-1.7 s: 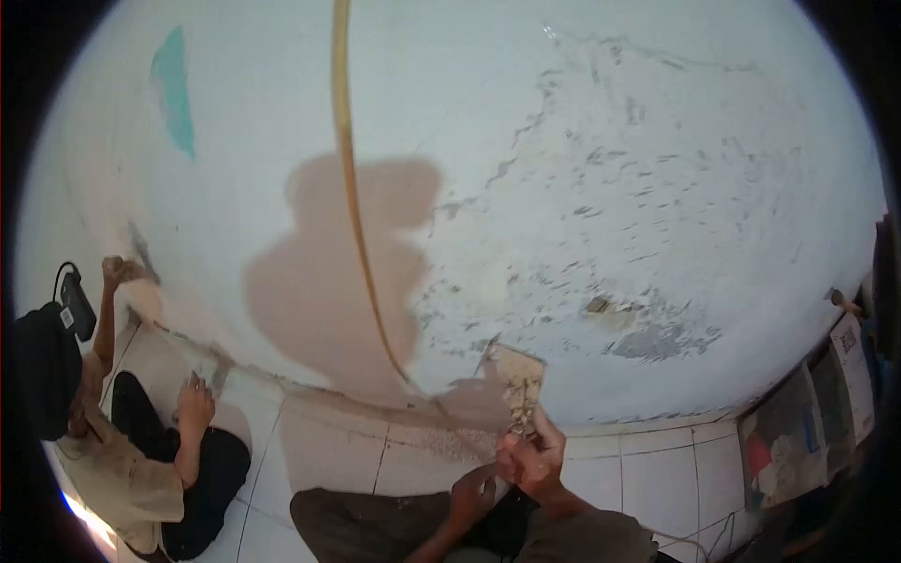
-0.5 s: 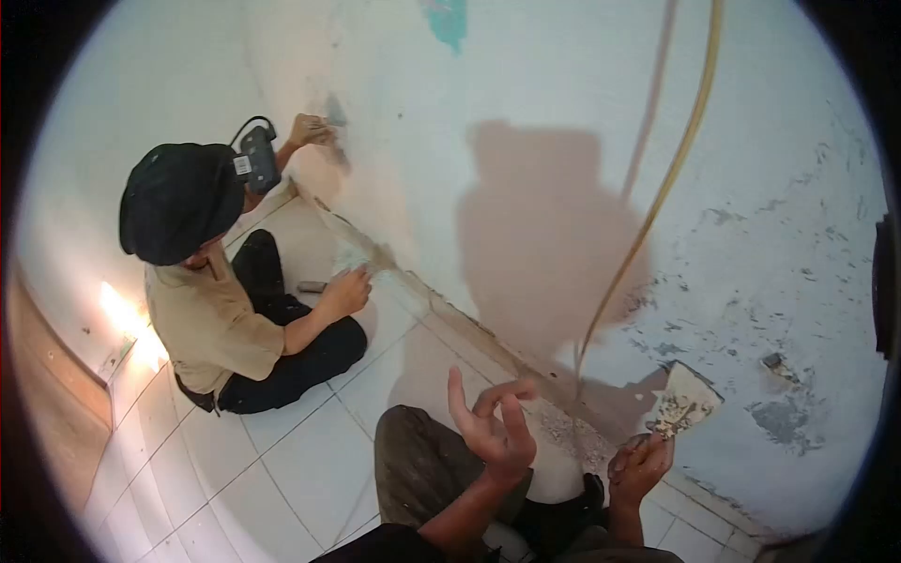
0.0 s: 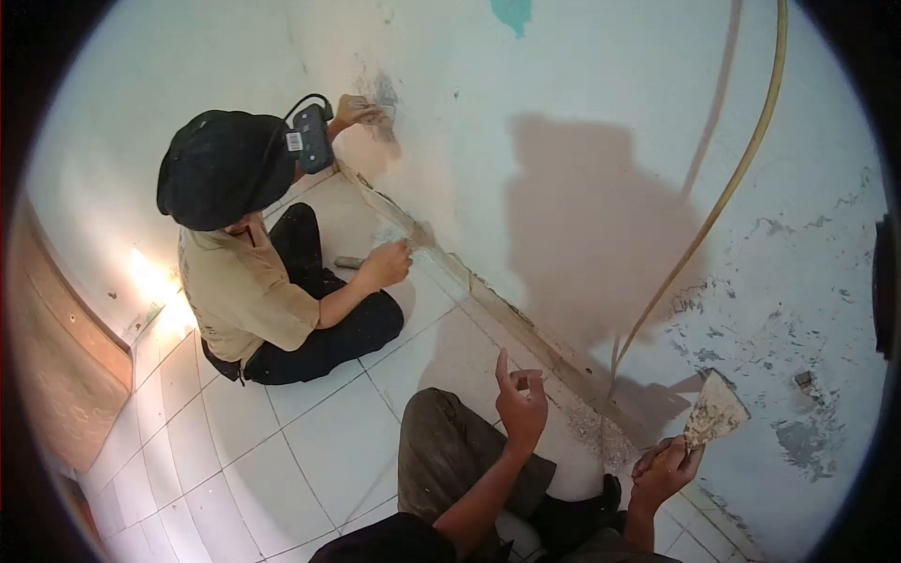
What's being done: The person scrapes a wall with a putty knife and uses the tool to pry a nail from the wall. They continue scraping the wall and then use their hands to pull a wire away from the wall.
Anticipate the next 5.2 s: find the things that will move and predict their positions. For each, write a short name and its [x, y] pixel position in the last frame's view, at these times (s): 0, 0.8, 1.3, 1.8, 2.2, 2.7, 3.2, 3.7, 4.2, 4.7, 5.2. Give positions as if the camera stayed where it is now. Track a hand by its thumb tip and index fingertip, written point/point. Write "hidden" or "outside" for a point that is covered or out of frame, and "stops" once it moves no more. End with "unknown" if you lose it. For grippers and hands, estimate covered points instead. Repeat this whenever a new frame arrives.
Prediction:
paint-stained metal putty knife: [710, 419] [711, 419] [711, 417] [747, 456] [746, 462] [743, 456] [741, 452] [715, 441] [746, 463] [751, 473] [750, 479]
left hand: [535, 373]/[502, 351] [534, 381]/[510, 361] [579, 432]/[575, 416] [571, 423]/[561, 403] [548, 401]/[517, 370] [579, 438]/[548, 398] [612, 435]/[591, 397] [646, 488]/[665, 465] [641, 457]/[658, 418] [651, 460]/[658, 390] [657, 450]/[639, 360]
right hand: [683, 436]/[676, 444] [681, 436]/[681, 449] [680, 435]/[691, 431] [715, 471]/[718, 466] [720, 476]/[715, 478] [717, 474]/[711, 477] [713, 468]/[715, 473] [686, 463]/[693, 470] [715, 477]/[715, 482] [721, 485]/[716, 484] [721, 486]/[717, 483]

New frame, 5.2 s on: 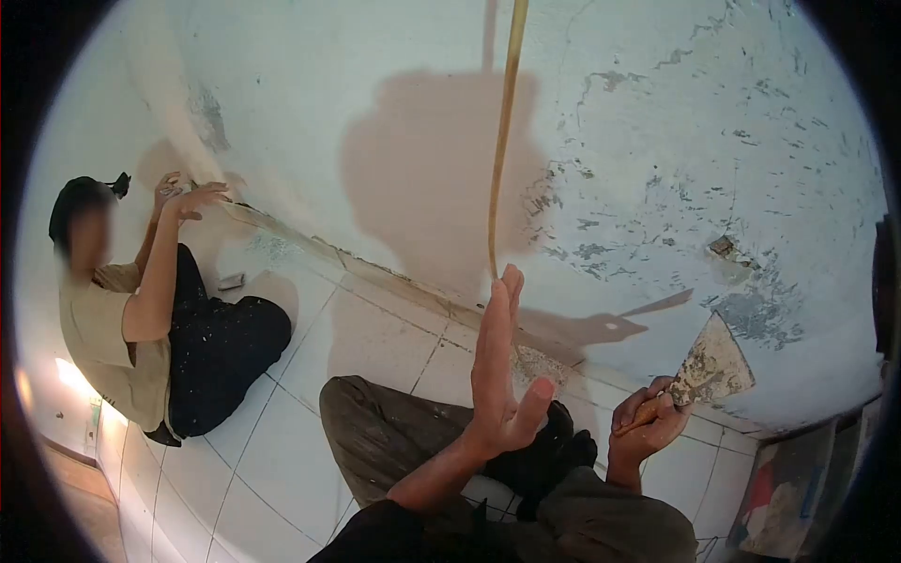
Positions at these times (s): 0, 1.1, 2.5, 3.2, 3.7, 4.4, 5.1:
paint-stained metal putty knife: [704, 373] [656, 337] [599, 332] [612, 329] [642, 311] [608, 192] [630, 194]
left hand: [553, 381]/[492, 281] [618, 381]/[566, 263] [564, 368]/[499, 273] [579, 331]/[531, 252] [629, 395]/[652, 357] [613, 232]/[626, 206] [629, 224]/[651, 205]
right hand: [671, 390]/[665, 388] [636, 368]/[639, 382] [594, 373]/[600, 376] [610, 372]/[612, 377] [640, 373]/[631, 352] [603, 272]/[582, 254] [627, 270]/[606, 250]

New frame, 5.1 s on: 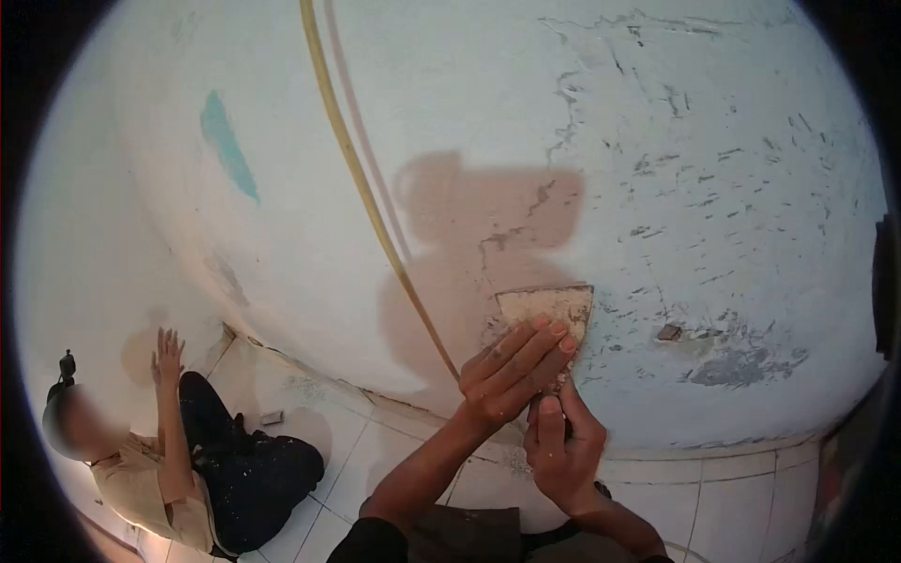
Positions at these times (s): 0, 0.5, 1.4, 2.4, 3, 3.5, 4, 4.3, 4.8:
paint-stained metal putty knife: [549, 327] [557, 327] [609, 394] [600, 429] [631, 421] [597, 424] [600, 425] [585, 420] [550, 342]
left hand: [556, 353]/[566, 334] [565, 352]/[573, 333] [510, 442]/[505, 431] [432, 422]/[437, 399] [430, 420]/[436, 415] [442, 457]/[451, 449] [476, 473]/[475, 456] [524, 429]/[520, 410] [531, 356]/[540, 330]
right hand: [554, 399]/[541, 380] [551, 403]/[537, 376] [596, 440]/[579, 438] [580, 473]/[572, 471] [607, 462]/[604, 441] [584, 468]/[582, 463] [586, 470]/[580, 476] [577, 467]/[562, 473] [544, 401]/[532, 402]

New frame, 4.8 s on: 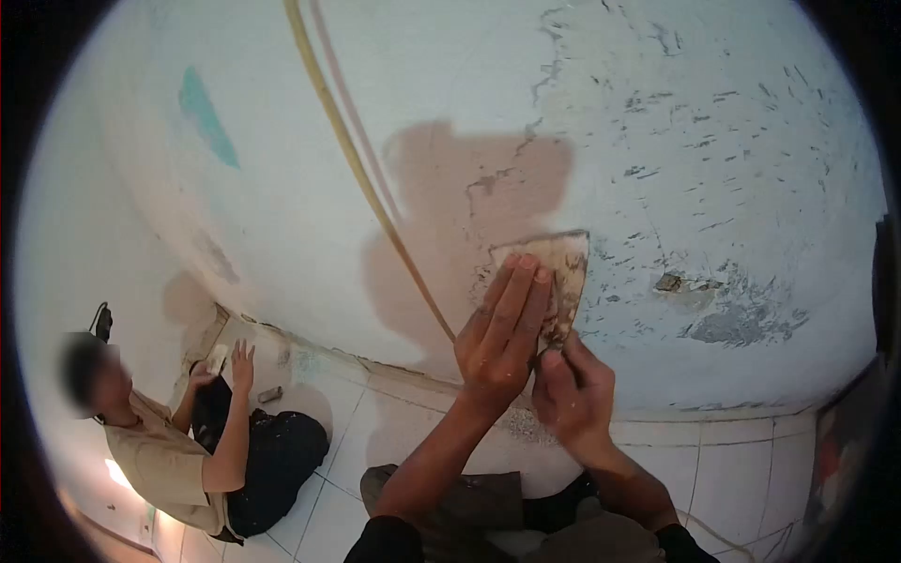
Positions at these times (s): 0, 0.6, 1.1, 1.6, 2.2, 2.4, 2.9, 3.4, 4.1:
paint-stained metal putty knife: [555, 289] [543, 296] [552, 275] [545, 275] [563, 284] [574, 286] [528, 243] [550, 268] [565, 259]
left hand: [536, 303]/[544, 275] [521, 301]/[535, 272] [511, 286]/[537, 251] [511, 284]/[528, 248] [525, 286]/[542, 249] [542, 299]/[559, 263] [495, 253]/[506, 218] [510, 277]/[530, 243] [518, 272]/[542, 229]
right hand: [552, 351]/[539, 353] [535, 359]/[522, 358] [533, 340]/[517, 344] [529, 348]/[517, 356] [541, 345]/[527, 335] [558, 353]/[542, 341] [515, 322]/[497, 322] [527, 338]/[520, 337] [545, 329]/[531, 321]

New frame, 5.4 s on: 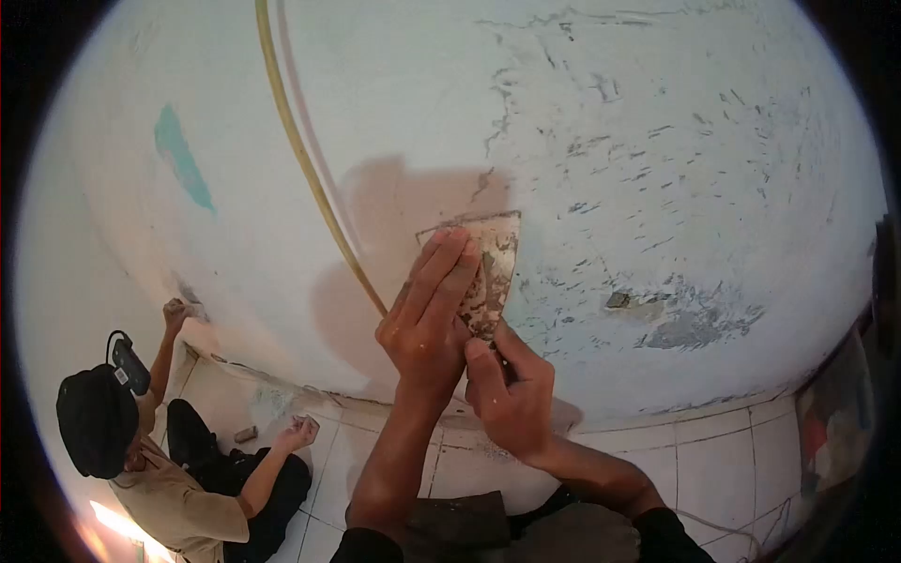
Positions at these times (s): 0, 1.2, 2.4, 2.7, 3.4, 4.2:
paint-stained metal putty knife: [486, 277] [482, 306] [500, 264] [520, 418] [562, 419] [543, 431]
left hand: [458, 278]/[472, 249] [452, 309]/[465, 279] [445, 282]/[469, 230] [491, 438]/[505, 411] [506, 477]/[502, 480] [487, 441]/[499, 457]
right hand: [481, 345]/[470, 343] [466, 371]/[464, 353] [485, 337]/[476, 333] [528, 449]/[528, 451] [544, 454]/[552, 458] [548, 458]/[532, 457]

